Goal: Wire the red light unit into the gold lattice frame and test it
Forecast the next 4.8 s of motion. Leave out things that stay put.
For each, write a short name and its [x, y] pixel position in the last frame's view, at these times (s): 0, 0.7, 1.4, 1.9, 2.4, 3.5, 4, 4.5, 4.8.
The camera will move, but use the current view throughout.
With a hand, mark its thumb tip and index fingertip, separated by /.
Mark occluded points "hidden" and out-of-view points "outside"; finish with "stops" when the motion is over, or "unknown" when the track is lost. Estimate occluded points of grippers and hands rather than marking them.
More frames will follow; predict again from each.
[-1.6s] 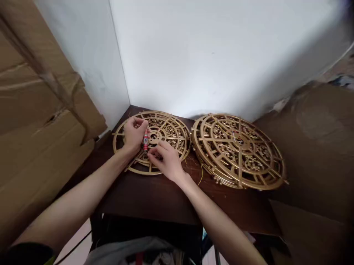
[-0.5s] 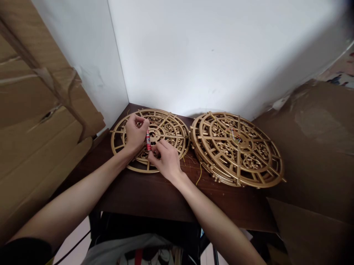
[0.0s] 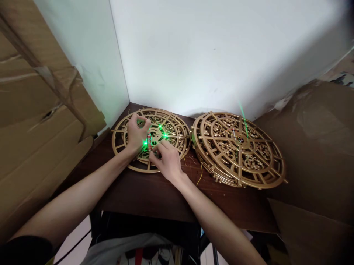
red battery: [149, 141] [147, 139] [148, 141] [144, 134] [106, 163] [139, 157] [146, 158] [146, 162] [141, 161]
round gold lattice frame with wires: [241, 141] [241, 141] [241, 141] [241, 141] [241, 141] hidden hidden hidden [138, 127]
left hand: [149, 120]/[145, 123] [148, 120]/[145, 123] [150, 121]/[146, 124] [148, 117]/[144, 118] [122, 157]/[125, 152] [147, 165]/[150, 165] [150, 166]/[156, 167] [150, 169]/[156, 167] [148, 169]/[155, 167]
right hand: [153, 151]/[153, 155] [152, 151]/[152, 154] [151, 152]/[151, 156] [149, 155]/[149, 157] [225, 177]/[226, 168] unknown

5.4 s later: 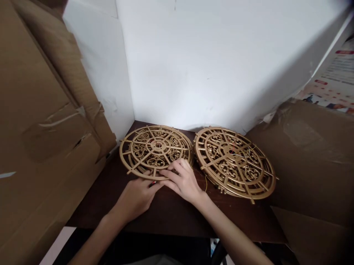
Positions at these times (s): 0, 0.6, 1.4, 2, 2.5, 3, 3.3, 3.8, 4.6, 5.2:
red battery: [143, 177] [134, 176] hidden hidden hidden hidden hidden hidden hidden [142, 134]
left hand: [152, 189]/[164, 185] [142, 172]/[148, 168] [158, 149]/[156, 151] [162, 145]/[155, 148] [161, 143]/[158, 145] [163, 149]/[163, 147] [163, 149]/[162, 148] [163, 150]/[161, 149] [164, 148]/[161, 149] [148, 135]/[140, 128]
right hand: [162, 183]/[160, 174] [178, 163]/[171, 178] [173, 144]/[165, 143] [162, 151]/[158, 149] [167, 143]/[164, 143] [168, 143]/[165, 142] [168, 144]/[165, 143] [166, 145]/[163, 144] [167, 145]/[164, 143] [168, 143]/[167, 142]

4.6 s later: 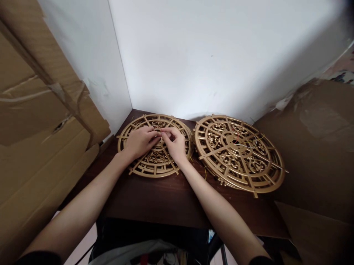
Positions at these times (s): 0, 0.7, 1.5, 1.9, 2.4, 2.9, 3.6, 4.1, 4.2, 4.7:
red battery: hidden [134, 120] [145, 147] [144, 146] [144, 145] [144, 145] [142, 145] [145, 138] [145, 136] [147, 132]
left hand: [160, 137]/[157, 138] [140, 121]/[131, 113] [158, 134]/[158, 126] [163, 132]/[161, 132] [162, 131]/[158, 132] [161, 129]/[158, 131] [157, 124]/[154, 126] unknown
right hand: [163, 133]/[160, 131] [164, 131]/[163, 131] [169, 128]/[169, 129] [162, 133]/[162, 133] stops

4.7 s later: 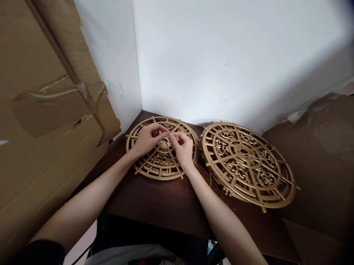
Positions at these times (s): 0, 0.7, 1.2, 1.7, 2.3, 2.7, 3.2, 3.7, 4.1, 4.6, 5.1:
red battery: [155, 133] [164, 127] [167, 131] [167, 133] [167, 133] [156, 139] [153, 136] [154, 136] [153, 135] [154, 135] [152, 141]
left hand: [168, 133]/[168, 134] [166, 130]/[163, 122] [171, 135]/[171, 128] [172, 136]/[173, 132] [172, 136]/[173, 134] [167, 130]/[166, 125] [153, 121]/[151, 121] [154, 121]/[152, 121] [152, 121]/[151, 121] [154, 121]/[152, 121] [163, 128]/[164, 123]
right hand: [170, 135]/[169, 138] [175, 133]/[174, 134] [174, 134]/[174, 135] [174, 134]/[174, 134] [173, 135]/[172, 134] [174, 134]/[173, 133] [154, 149]/[155, 152] [156, 147]/[159, 152] [158, 145]/[159, 150] [159, 144]/[160, 147] [168, 136]/[168, 139]

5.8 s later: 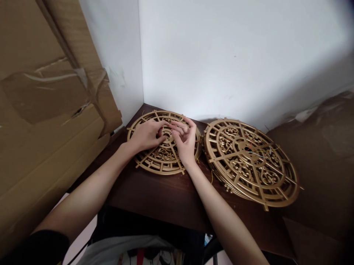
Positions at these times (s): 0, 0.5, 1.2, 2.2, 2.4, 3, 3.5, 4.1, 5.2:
red battery: [160, 132] [161, 130] [159, 123] [148, 126] [147, 126] hidden hidden hidden [156, 123]
left hand: [166, 137]/[170, 128] [164, 136]/[167, 130] [170, 127]/[168, 123] [161, 119]/[160, 112] [162, 121]/[163, 113] [169, 138]/[170, 135] [162, 126]/[161, 128] [152, 122]/[153, 123] [171, 123]/[170, 123]
right hand: [175, 131]/[184, 117] [169, 137]/[165, 122] [167, 133]/[164, 134] [187, 127]/[184, 127] [187, 128]/[185, 127] [183, 128]/[179, 129] [184, 127]/[180, 129] [181, 126]/[177, 128] [175, 130]/[172, 130]

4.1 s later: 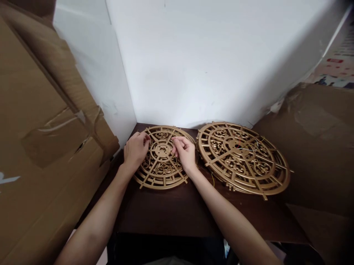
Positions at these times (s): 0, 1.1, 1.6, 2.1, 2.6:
red battery: hidden [152, 141] [152, 140] [155, 143] [149, 158]
left hand: [148, 140]/[150, 140] [165, 138]/[164, 137] [165, 138]/[163, 139] [169, 143]/[167, 142] [165, 139]/[163, 138]
right hand: [175, 139]/[172, 141] [170, 143]/[168, 143] [170, 143]/[166, 144] stops

